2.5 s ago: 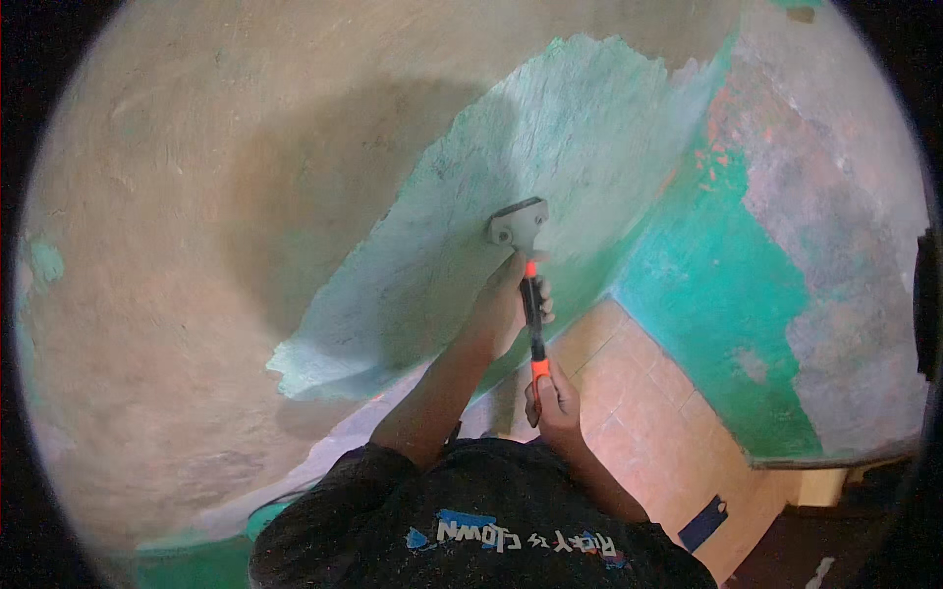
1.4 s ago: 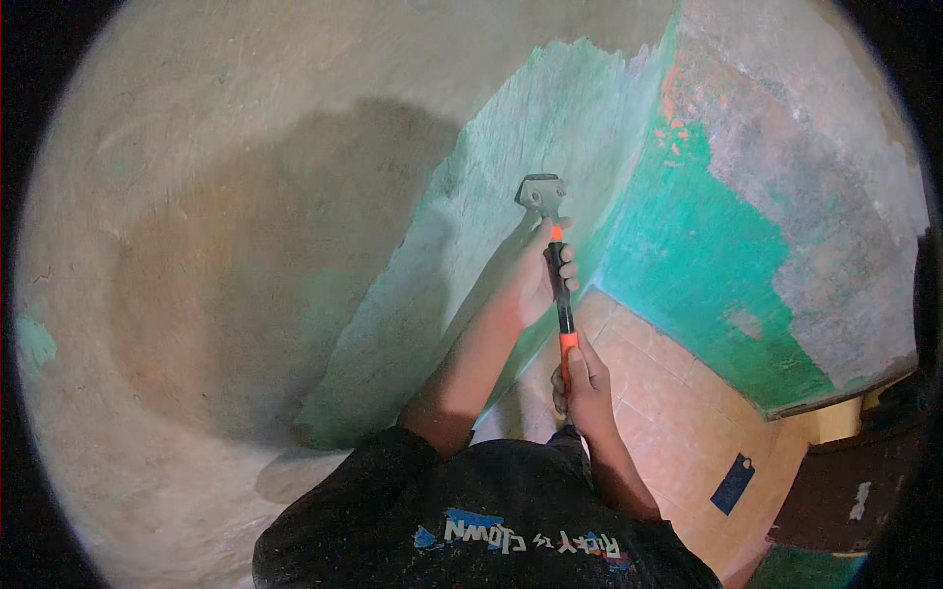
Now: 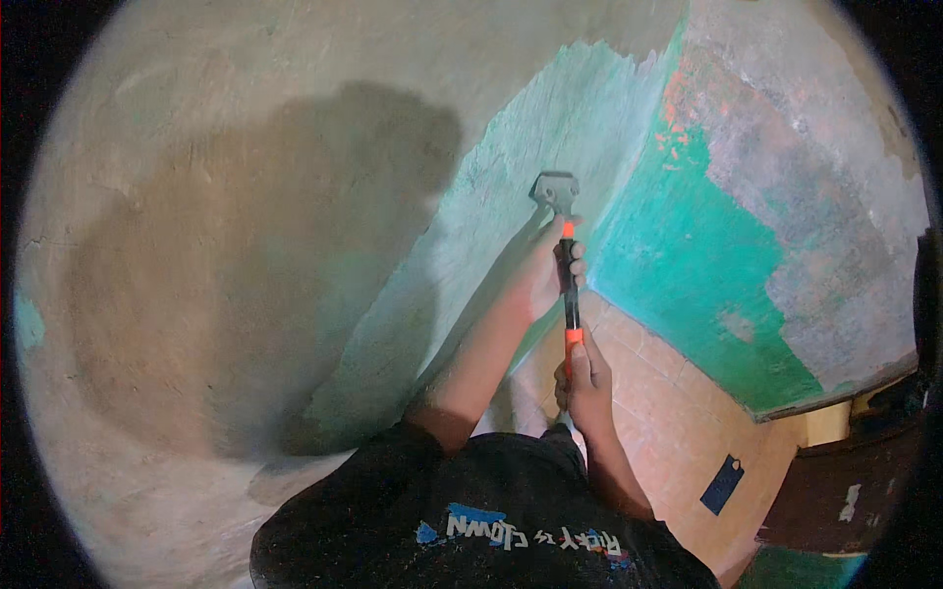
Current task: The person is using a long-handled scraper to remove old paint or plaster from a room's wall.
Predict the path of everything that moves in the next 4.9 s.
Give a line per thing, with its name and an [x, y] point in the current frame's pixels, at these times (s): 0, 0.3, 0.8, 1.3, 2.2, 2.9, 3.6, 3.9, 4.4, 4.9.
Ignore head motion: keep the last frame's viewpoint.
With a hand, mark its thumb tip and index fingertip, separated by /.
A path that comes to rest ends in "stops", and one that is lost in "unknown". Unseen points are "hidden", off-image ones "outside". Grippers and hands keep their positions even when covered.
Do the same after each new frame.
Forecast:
long-handled scraper with orange and black grip: [569, 274] [567, 275] [566, 273] [558, 282] [571, 258] [589, 235] [592, 234] [595, 238] [594, 236] [584, 252]
left hand: [559, 216]/[583, 224] [556, 217]/[580, 223] [557, 215]/[578, 221] [550, 233]/[570, 230] [558, 204]/[580, 202] [572, 182]/[592, 183] [576, 181]/[596, 183] [577, 183]/[597, 184] [578, 183]/[597, 183] [566, 199]/[586, 196]
right hand: [578, 345]/[572, 324] [579, 345]/[577, 320] [574, 343]/[571, 319] [572, 352]/[565, 334] [581, 338]/[577, 314] [600, 310]/[597, 284] [607, 312]/[601, 288] [612, 316]/[604, 294] [619, 311]/[613, 286] [608, 326]/[599, 304]

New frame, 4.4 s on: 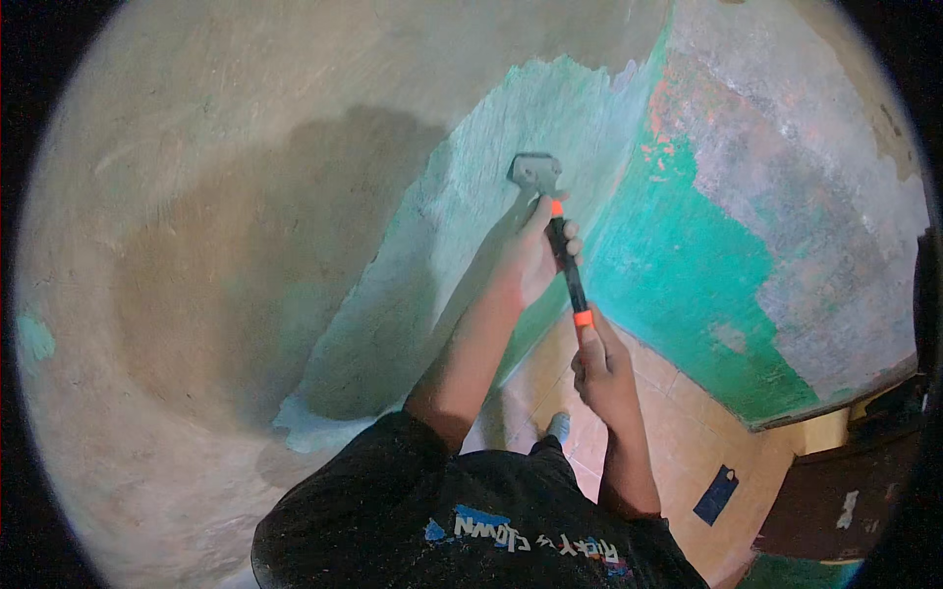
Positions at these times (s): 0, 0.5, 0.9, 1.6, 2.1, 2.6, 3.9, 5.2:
long-handled scraper with orange and black grip: [564, 253] [554, 269] [543, 281] [576, 220] [579, 217] [584, 198] [558, 225] [560, 192]
left hand: [547, 199]/[569, 199] [535, 216]/[558, 212] [527, 232]/[550, 225] [557, 170]/[573, 164] [565, 170]/[575, 170] [563, 156]/[575, 150] [528, 186]/[545, 169] [535, 138]/[559, 125]
right hand: [589, 329]/[586, 303] [577, 344]/[571, 321] [561, 353]/[557, 329] [603, 295]/[585, 267] [601, 281]/[579, 271] [614, 258]/[591, 248] [601, 282]/[577, 260] [595, 286]/[575, 245]

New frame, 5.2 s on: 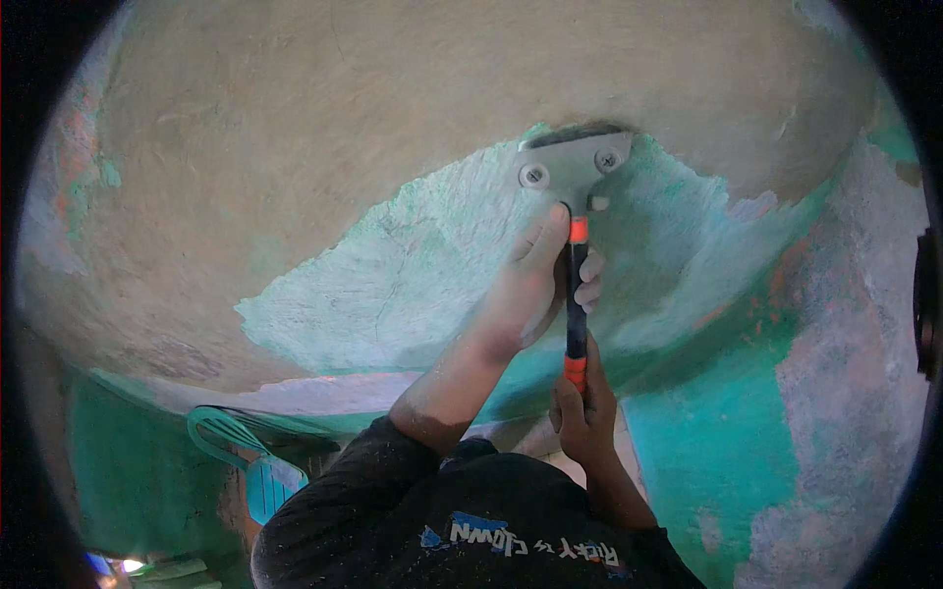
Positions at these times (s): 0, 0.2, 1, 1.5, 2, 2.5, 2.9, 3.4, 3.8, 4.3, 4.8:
long-handled scraper with orange and black grip: [576, 275] [582, 274] [582, 271] [581, 270] [531, 297] [493, 310] [478, 353] [498, 371] [542, 380] [529, 410] [453, 426]
left hand: [553, 206]/[603, 208] [561, 204]/[607, 210] [565, 198]/[609, 202] [551, 199]/[601, 205] [497, 234]/[546, 231] [454, 248]/[510, 253] [457, 310]/[491, 318] [489, 326]/[516, 336] [546, 340]/[560, 350] [540, 376]/[545, 385] [471, 403]/[478, 408]
right hand: [564, 384]/[580, 337] [567, 386]/[584, 337] [573, 382]/[589, 334] [581, 377]/[591, 334] [534, 391]/[544, 349] [490, 399]/[508, 361] [476, 417]/[488, 388] [491, 432]/[505, 406] [534, 436]/[541, 415] [512, 451]/[512, 440] [434, 461]/[433, 455]

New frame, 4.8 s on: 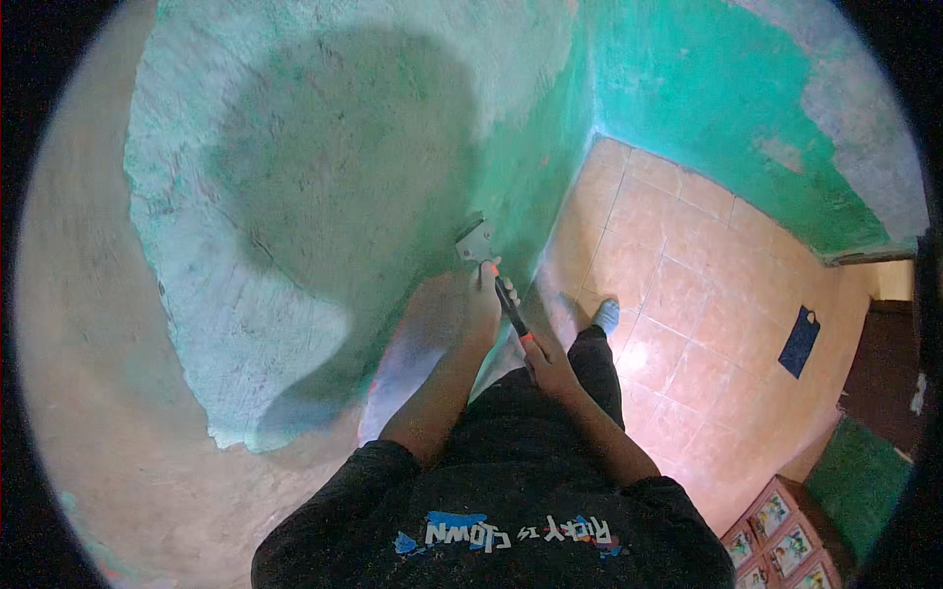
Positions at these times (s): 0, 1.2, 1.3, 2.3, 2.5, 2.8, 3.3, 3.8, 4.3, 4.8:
long-handled scraper with orange and black grip: [504, 297] [489, 300] [488, 299] [484, 288] [484, 299] [491, 280] [490, 287] [488, 285] [494, 279] [499, 268]
left hand: [489, 262]/[501, 260] [472, 266]/[486, 258] [471, 265]/[486, 257] [467, 254]/[481, 249] [463, 259]/[479, 253] [467, 245]/[482, 236] [469, 249]/[481, 239] [469, 251]/[483, 241] [476, 242]/[485, 230] [479, 234]/[488, 222]
right hand: [529, 341]/[524, 337] [510, 348]/[507, 338] [510, 348]/[507, 338] [508, 342]/[501, 333] [510, 347]/[504, 339] [516, 333]/[510, 327] [519, 334]/[512, 330] [521, 334]/[515, 326] [524, 325]/[516, 317] [523, 317]/[513, 310]

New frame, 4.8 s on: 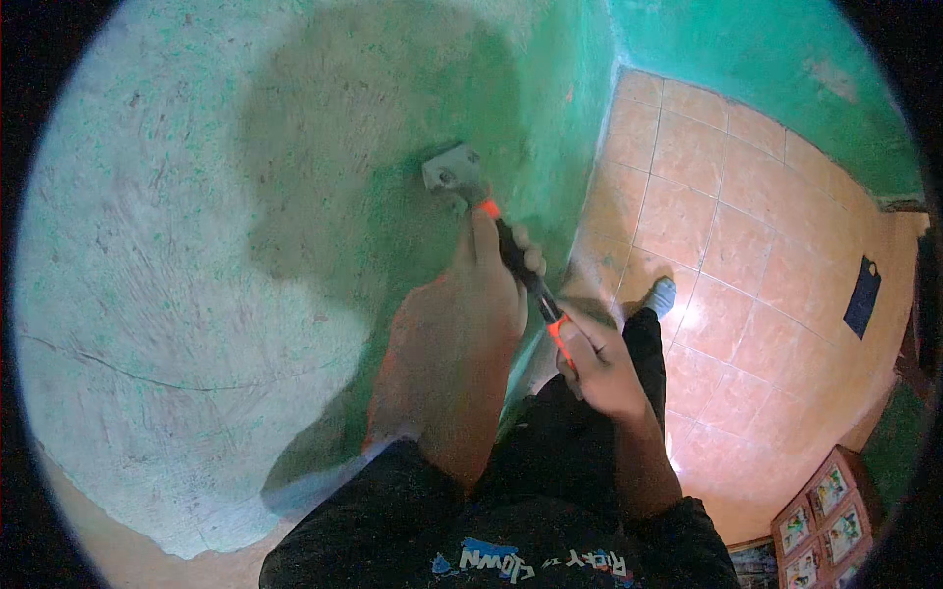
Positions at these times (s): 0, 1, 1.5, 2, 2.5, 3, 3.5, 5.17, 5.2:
long-handled scraper with orange and black grip: [517, 259] [521, 272] [528, 253] [521, 258] [525, 255] [524, 310] [527, 311] [539, 292] [540, 287]
left hand: [478, 213]/[490, 191] [486, 219]/[505, 202] [491, 193]/[514, 180] [491, 206]/[512, 193] [490, 203]/[512, 188] [500, 267]/[516, 256] [506, 271]/[518, 263] [517, 247]/[529, 241] [517, 241]/[528, 235]
right hand: [562, 330]/[547, 315] [559, 341]/[535, 324] [562, 329]/[548, 311] [556, 339]/[544, 325] [559, 332]/[548, 313] [556, 367]/[547, 350] [556, 364]/[545, 355] [571, 337]/[553, 348] [570, 334]/[553, 343]

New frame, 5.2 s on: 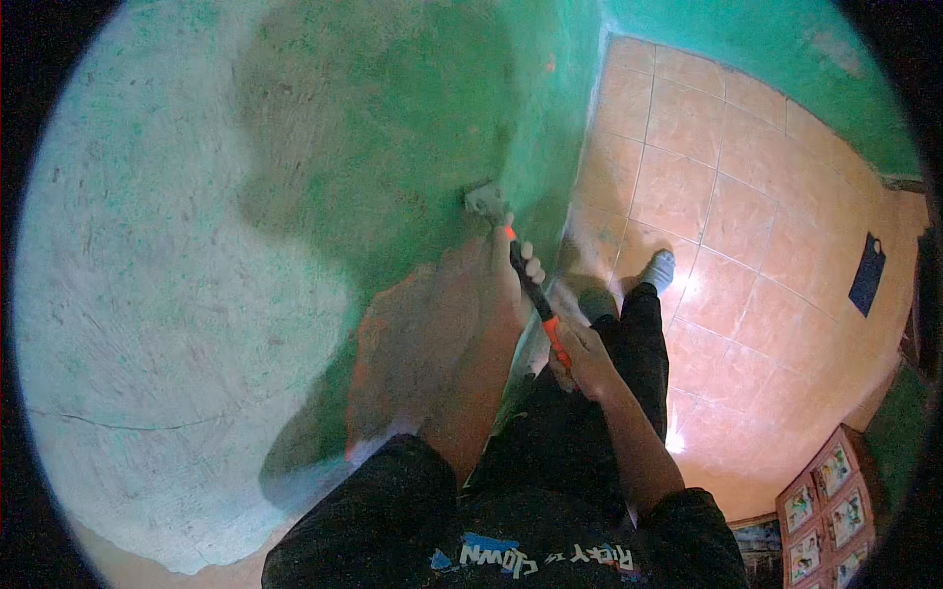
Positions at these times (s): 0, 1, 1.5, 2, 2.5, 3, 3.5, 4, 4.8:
long-handled scraper with orange and black grip: [526, 274] [555, 346] [525, 379] [499, 394] [497, 400] [496, 397] [499, 393] stops
left hand: [498, 226]/[512, 218] [537, 315]/[547, 300] [508, 355]/[524, 349] [486, 375]/[505, 373] [483, 381]/[502, 378] [485, 378]/[502, 376] [484, 373]/[502, 372] [486, 366]/[504, 364] [482, 354]/[500, 352]
right hand: [561, 324]/[544, 333] [578, 392]/[572, 377] [546, 415]/[540, 402] [518, 427]/[514, 414] [511, 432]/[508, 421] [511, 431]/[509, 418] [512, 427]/[510, 414] [515, 420]/[512, 408] [519, 418]/[512, 408]

